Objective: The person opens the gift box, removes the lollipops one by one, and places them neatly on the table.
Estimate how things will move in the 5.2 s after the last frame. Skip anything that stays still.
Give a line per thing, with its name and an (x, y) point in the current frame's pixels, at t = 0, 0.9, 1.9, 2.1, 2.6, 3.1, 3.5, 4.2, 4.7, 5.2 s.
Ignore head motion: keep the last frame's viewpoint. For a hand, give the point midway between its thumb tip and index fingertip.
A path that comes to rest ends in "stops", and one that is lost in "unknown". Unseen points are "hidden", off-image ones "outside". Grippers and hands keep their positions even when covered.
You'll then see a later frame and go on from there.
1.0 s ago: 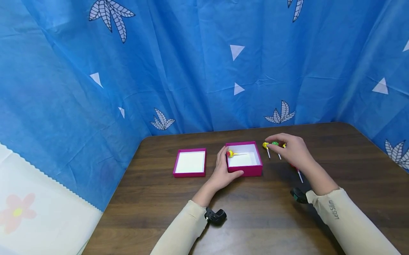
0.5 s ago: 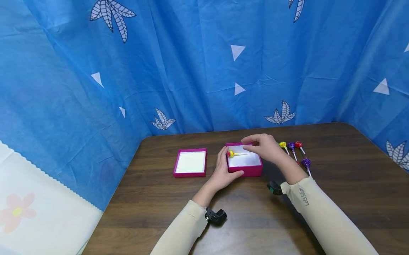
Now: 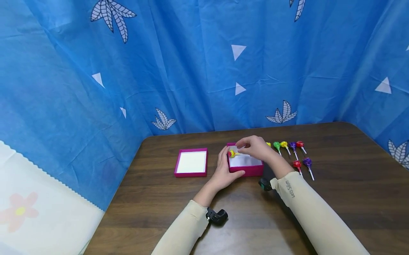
yellow lollipop with white stick: (233, 154) (232, 155) (232, 157) (233, 157) (232, 156) (235, 150) (238, 146) (253, 144) (263, 150) (273, 154)
right hand: (237, 149) (235, 153) (231, 158) (231, 158) (231, 157) (234, 150) (237, 146) (253, 143) (264, 148) (276, 153)

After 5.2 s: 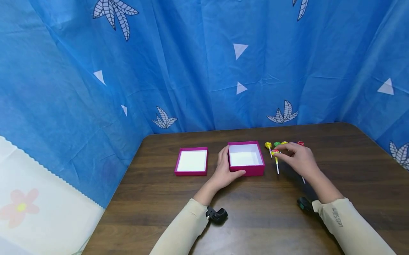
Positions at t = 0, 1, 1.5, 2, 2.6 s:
yellow lollipop with white stick: (274, 154) (281, 163) stops
right hand: (277, 153) (282, 162) stops

